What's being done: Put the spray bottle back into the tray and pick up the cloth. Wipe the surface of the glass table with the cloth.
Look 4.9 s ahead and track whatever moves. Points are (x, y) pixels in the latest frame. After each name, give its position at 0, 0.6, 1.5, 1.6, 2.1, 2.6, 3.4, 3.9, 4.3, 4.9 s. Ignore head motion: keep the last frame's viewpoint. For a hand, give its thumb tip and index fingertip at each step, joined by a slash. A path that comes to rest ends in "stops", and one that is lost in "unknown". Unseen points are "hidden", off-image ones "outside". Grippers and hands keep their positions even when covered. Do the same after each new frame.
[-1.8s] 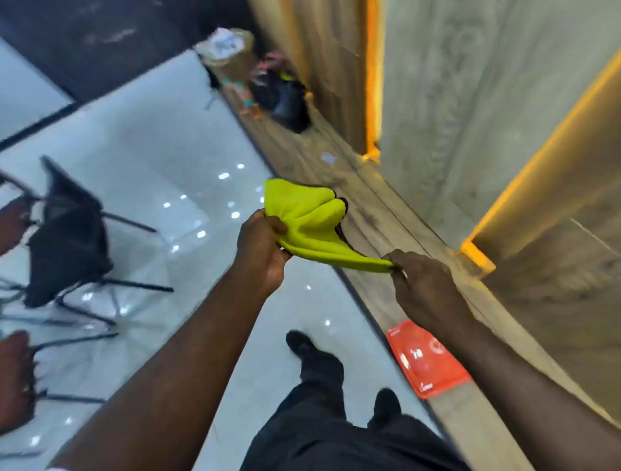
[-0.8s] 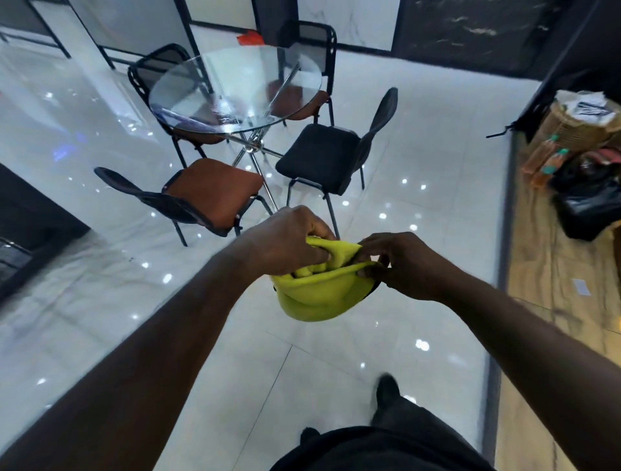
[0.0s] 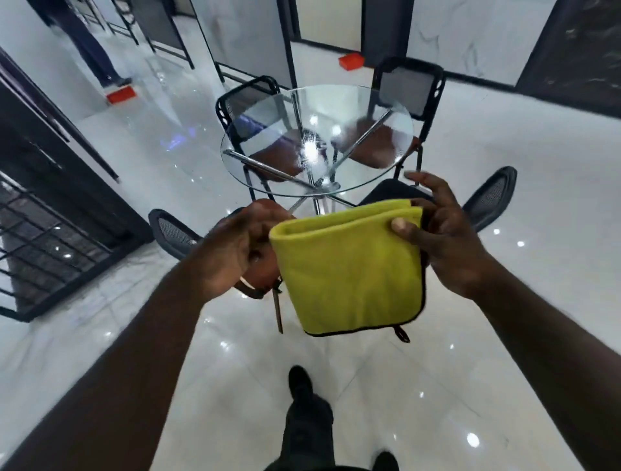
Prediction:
yellow cloth with black trim: (351, 269) (316, 141) (301, 171) (299, 172) (308, 169) (301, 172) (288, 143) (275, 146) (249, 159) (246, 149)
left hand: (292, 239)/(299, 231) (321, 140)/(321, 146) (290, 160)/(281, 174) (280, 167)/(270, 177) (265, 186)/(263, 192) (262, 187)/(254, 191) (265, 189)/(238, 180) (267, 188)/(235, 183) (266, 188)/(236, 183) (230, 175)/(225, 179)
right hand: (386, 235)/(385, 201) (311, 119)/(308, 141) (302, 174)/(298, 162) (296, 181)/(287, 171) (305, 180)/(291, 178) (296, 182)/(282, 181) (280, 145)/(278, 138) (265, 145)/(260, 137) (242, 166)/(231, 163) (234, 153)/(229, 145)

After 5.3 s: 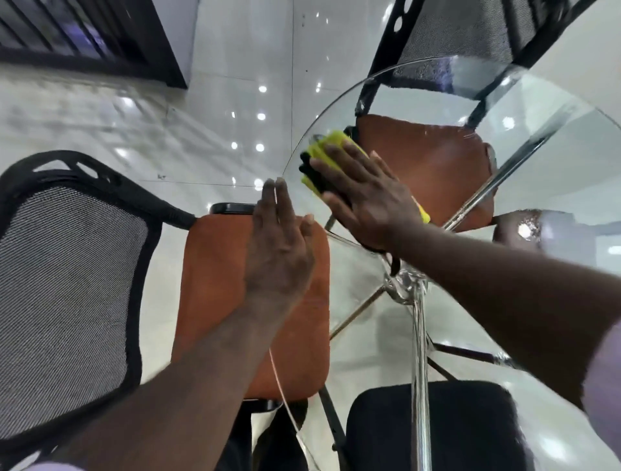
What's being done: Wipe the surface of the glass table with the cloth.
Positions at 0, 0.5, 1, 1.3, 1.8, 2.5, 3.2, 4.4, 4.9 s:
yellow cloth with black trim: (361, 192) (419, 205) (402, 174) (413, 102) (410, 98) (333, 163) (413, 160) (444, 416) outside
left hand: (305, 215)/(274, 186) (306, 221)/(300, 187) (305, 221)/(299, 189) (305, 221)/(299, 188) (307, 224)/(300, 190) (304, 224)/(300, 191) (304, 222)/(302, 190) (361, 308)/(374, 254) (420, 394)/(457, 356)
right hand: (325, 190)/(317, 152) (381, 194)/(380, 157) (366, 172)/(366, 133) (383, 92)/(386, 62) (384, 50)/(405, 61) (308, 132)/(309, 122) (379, 143)/(379, 114) (407, 402)/(404, 364) outside/(475, 433)

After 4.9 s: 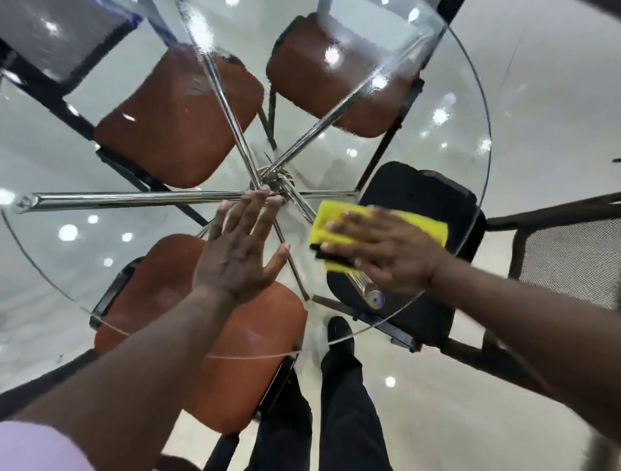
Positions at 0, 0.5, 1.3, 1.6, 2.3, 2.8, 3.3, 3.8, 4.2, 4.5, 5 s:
yellow cloth with black trim: (376, 239) (385, 236) (431, 214) (477, 169) (329, 157) (385, 133) (467, 92) (480, 82) (482, 162) (475, 149) (483, 298)
left hand: (283, 243)/(272, 198) (284, 246)/(275, 203) (284, 247)/(275, 203) (285, 246)/(275, 203) (284, 248)/(275, 204) (310, 205)/(289, 172) (378, 161)/(363, 128) (375, 166)/(364, 129) (378, 166)/(364, 130) (376, 166)/(365, 130) (404, 161)/(376, 127)
right hand: (359, 240)/(333, 218) (363, 251)/(337, 231) (400, 196)/(406, 163) (448, 162)/(458, 140) (314, 175)/(286, 161) (380, 133)/(357, 118) (445, 97)/(432, 73) (462, 64)/(460, 45) (486, 113)/(496, 104) (490, 110)/(492, 116) (490, 250)/(500, 239)

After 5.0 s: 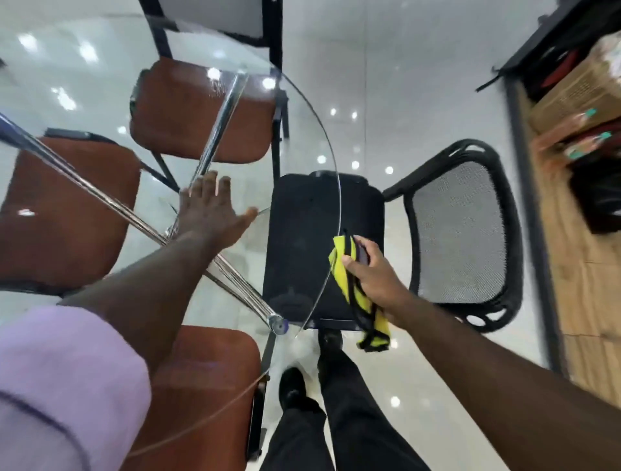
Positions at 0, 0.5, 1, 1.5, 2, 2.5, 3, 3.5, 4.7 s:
yellow cloth with black trim: (359, 289) outside outside outside outside outside outside outside (258, 76)
left hand: (255, 205)/(226, 181) (522, 256)/(484, 209) outside outside outside outside (394, 5)/(382, 19) (308, 96)/(291, 119) (281, 146)/(268, 171)
right hand: (347, 251)/(358, 234) outside outside outside outside outside outside (269, 6)/(221, 8) (286, 81)/(292, 99)

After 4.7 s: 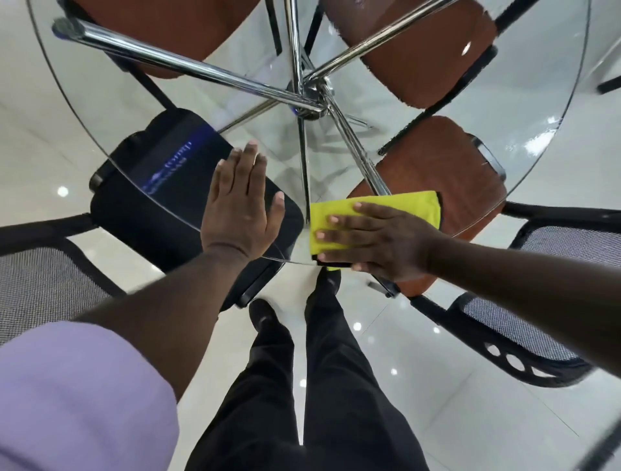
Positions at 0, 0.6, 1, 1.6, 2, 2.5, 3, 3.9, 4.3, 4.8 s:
yellow cloth with black trim: (375, 226) (379, 148) (383, 155) (453, 32) outside outside (418, 26) (463, 190) (505, 155) (549, 77)
left hand: (274, 190)/(253, 153) (283, 198)/(275, 154) (283, 198)/(275, 156) (287, 143)/(279, 99) (286, 145)/(279, 100) (285, 148)/(279, 104) (286, 147)/(277, 107) (291, 144)/(283, 102) (354, 159)/(360, 112) (404, 105)/(401, 53)
right hand: (351, 258)/(321, 246) (349, 169)/(323, 149) (353, 174)/(329, 150) (418, 20)/outside outside outside (383, 2)/outside (430, 161)/(462, 136) (478, 148)/(502, 116) (516, 81)/(524, 44)

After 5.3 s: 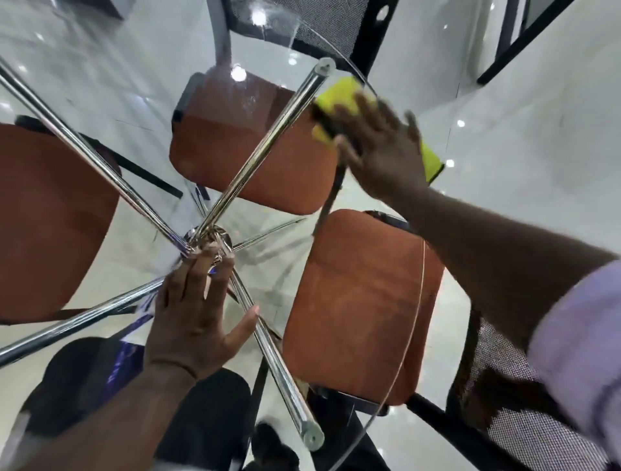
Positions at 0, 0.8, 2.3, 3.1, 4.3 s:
yellow cloth with black trim: (374, 134) (406, 180) (339, 299) (366, 108) outside
left hand: (249, 306)/(222, 256) (249, 306)/(222, 257) (234, 295)/(219, 257) (225, 295)/(205, 253) outside/(279, 444)
right hand: (348, 145)/(352, 112) (391, 145)/(396, 155) (302, 312)/(294, 271) (337, 91)/(344, 58) outside

